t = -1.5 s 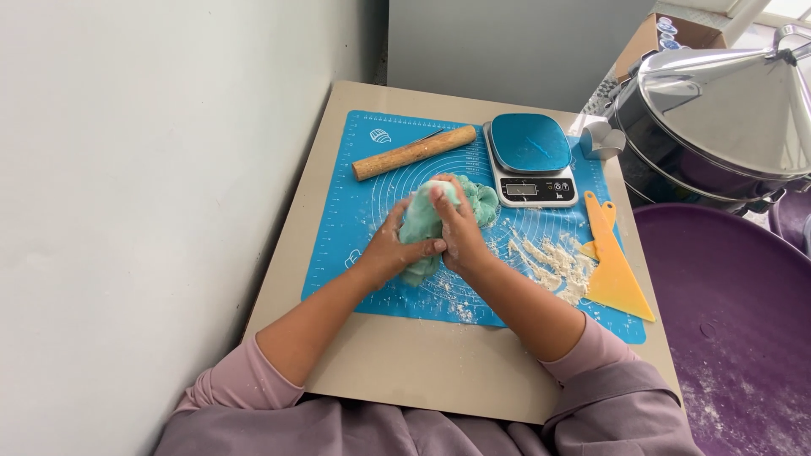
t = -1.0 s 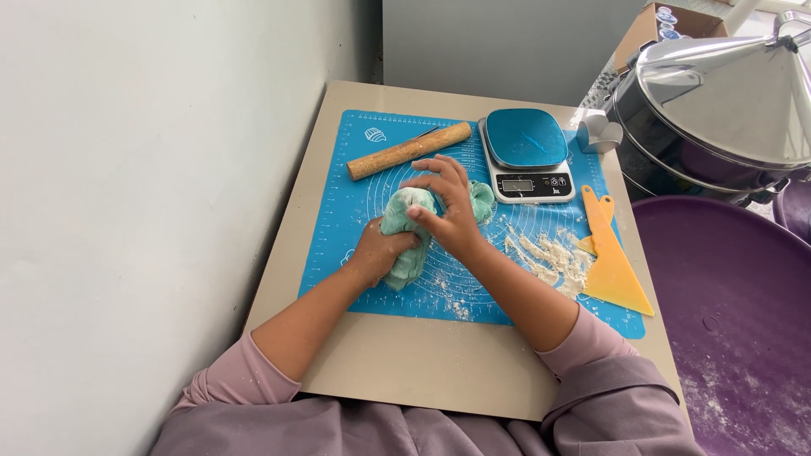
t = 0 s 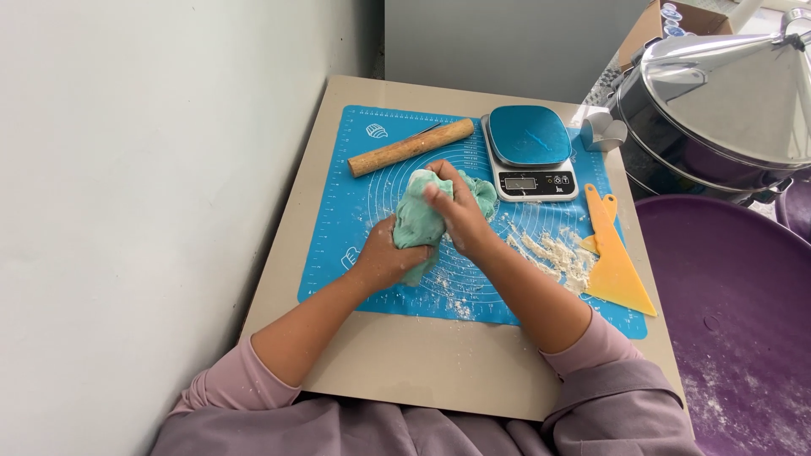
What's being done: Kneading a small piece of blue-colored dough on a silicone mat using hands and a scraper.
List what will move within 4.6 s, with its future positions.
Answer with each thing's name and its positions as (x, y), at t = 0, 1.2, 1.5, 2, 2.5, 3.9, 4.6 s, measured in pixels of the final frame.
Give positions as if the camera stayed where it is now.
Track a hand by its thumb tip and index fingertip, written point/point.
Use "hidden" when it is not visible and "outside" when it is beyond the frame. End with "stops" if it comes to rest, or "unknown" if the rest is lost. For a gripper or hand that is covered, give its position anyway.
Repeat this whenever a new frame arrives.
blue-green dough piece: (419, 225) (407, 231) (411, 220) (411, 218) (413, 223) (401, 236) (405, 239)
left hand: (429, 251)/(425, 227) (412, 224)/(386, 178) (428, 242)/(420, 206) (436, 244)/(422, 203) (445, 251)/(420, 196) (335, 193)/(353, 173) (374, 190)/(394, 178)
right hand: (426, 185)/(422, 177) (401, 204)/(412, 177) (415, 186)/(412, 172) (523, 247)/(522, 225) (536, 247)/(545, 247) (369, 241)/(378, 223) (400, 218)/(417, 235)

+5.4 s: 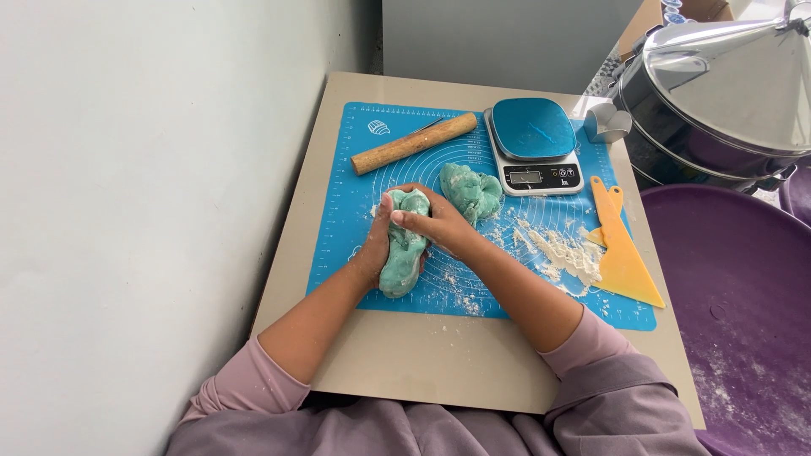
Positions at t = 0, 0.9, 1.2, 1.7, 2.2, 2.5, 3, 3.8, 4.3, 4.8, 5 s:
blue-green dough piece: (404, 242) (426, 227) (433, 231) (414, 232) (410, 224) (410, 228) (425, 219) (418, 223) (411, 222) (420, 229) (435, 220)
left hand: (381, 193)/(429, 229) (443, 251)/(441, 228) (443, 247)/(449, 241) (395, 197)/(431, 214) (389, 195)/(412, 180) (373, 207)/(377, 175) (384, 190)/(441, 207) (400, 204)/(415, 191) (438, 261)/(406, 192) (437, 240)/(425, 205) (451, 255)/(406, 195)
right hand: (394, 212)/(389, 187) (449, 173)/(419, 164) (426, 201)/(420, 178) (379, 262)/(397, 231) (386, 228)/(405, 158) (391, 219)/(403, 198) (407, 221)/(421, 220) (409, 229)/(421, 225) (430, 231)/(411, 166) (422, 184)/(407, 192) (439, 178)/(445, 191)

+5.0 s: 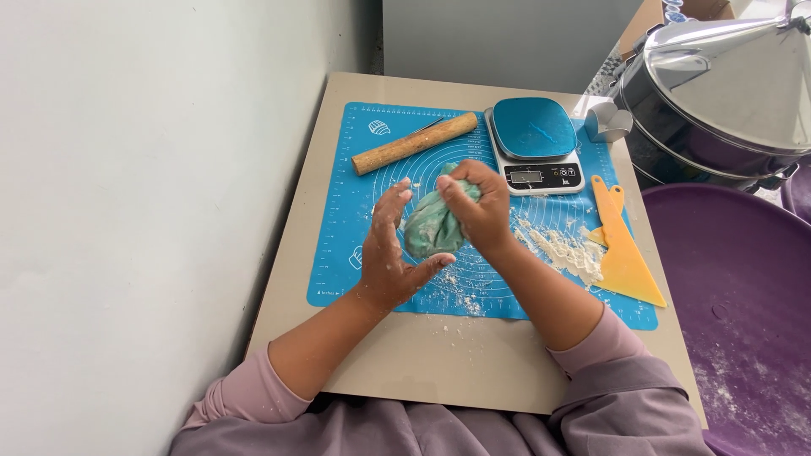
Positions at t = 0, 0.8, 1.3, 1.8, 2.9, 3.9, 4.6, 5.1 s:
blue-green dough piece: (437, 220) (414, 238) (416, 224) (395, 216) (412, 236) (408, 226) (397, 223) (379, 227)
left hand: (454, 256)/(408, 195) (441, 250)/(415, 222) (430, 239)/(399, 202) (409, 203)/(389, 189) (425, 211)/(413, 218) (428, 230)/(418, 218) (376, 185)/(389, 180) (339, 181)/(372, 176)
right hand: (441, 178)/(447, 192) (460, 229)/(409, 202) (437, 184)/(429, 202) (431, 212)/(416, 183) (544, 210)/(552, 195) (577, 271)/(562, 264) (522, 213)/(518, 207) (366, 236)/(364, 208)

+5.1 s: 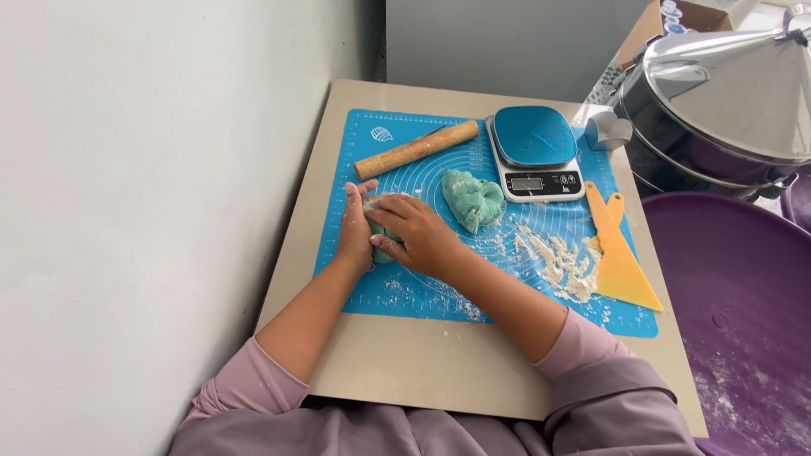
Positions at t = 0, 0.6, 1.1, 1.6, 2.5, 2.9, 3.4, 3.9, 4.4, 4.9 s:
blue-green dough piece: (381, 232) (396, 229) (402, 223) (400, 234) (442, 192) (413, 217) (413, 220) (416, 217) (412, 219) (393, 200)
left hand: (342, 186)/(376, 182) (346, 184)/(366, 170) (414, 208)/(400, 196) (411, 205)/(399, 210) (377, 188)/(404, 197) (395, 201)/(415, 203) (402, 209)/(404, 195) (428, 228)/(412, 190) (417, 223)/(405, 185) (427, 227)/(367, 171)
right hand: (369, 241)/(367, 213) (386, 219)/(398, 208) (426, 191)/(415, 206) (405, 246)/(412, 176) (447, 178)/(464, 182) (402, 240)/(423, 203) (413, 219)/(416, 212) (436, 213)/(422, 173) (409, 200)/(412, 201) (454, 192)/(404, 180)

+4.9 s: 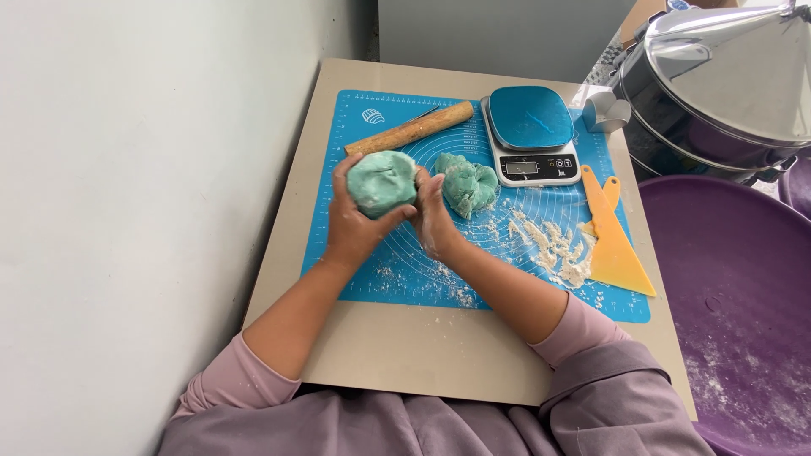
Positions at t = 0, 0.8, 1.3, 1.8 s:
blue-green dough piece: (381, 184) (396, 199) (403, 205) (404, 200)
left hand: (416, 211)/(354, 153) (427, 233)/(378, 166) (400, 213)/(400, 171) (417, 224)/(407, 178)
right hand: (444, 175)/(394, 163) (396, 185)/(390, 163) (424, 166)/(396, 159) (464, 137)/(455, 126)

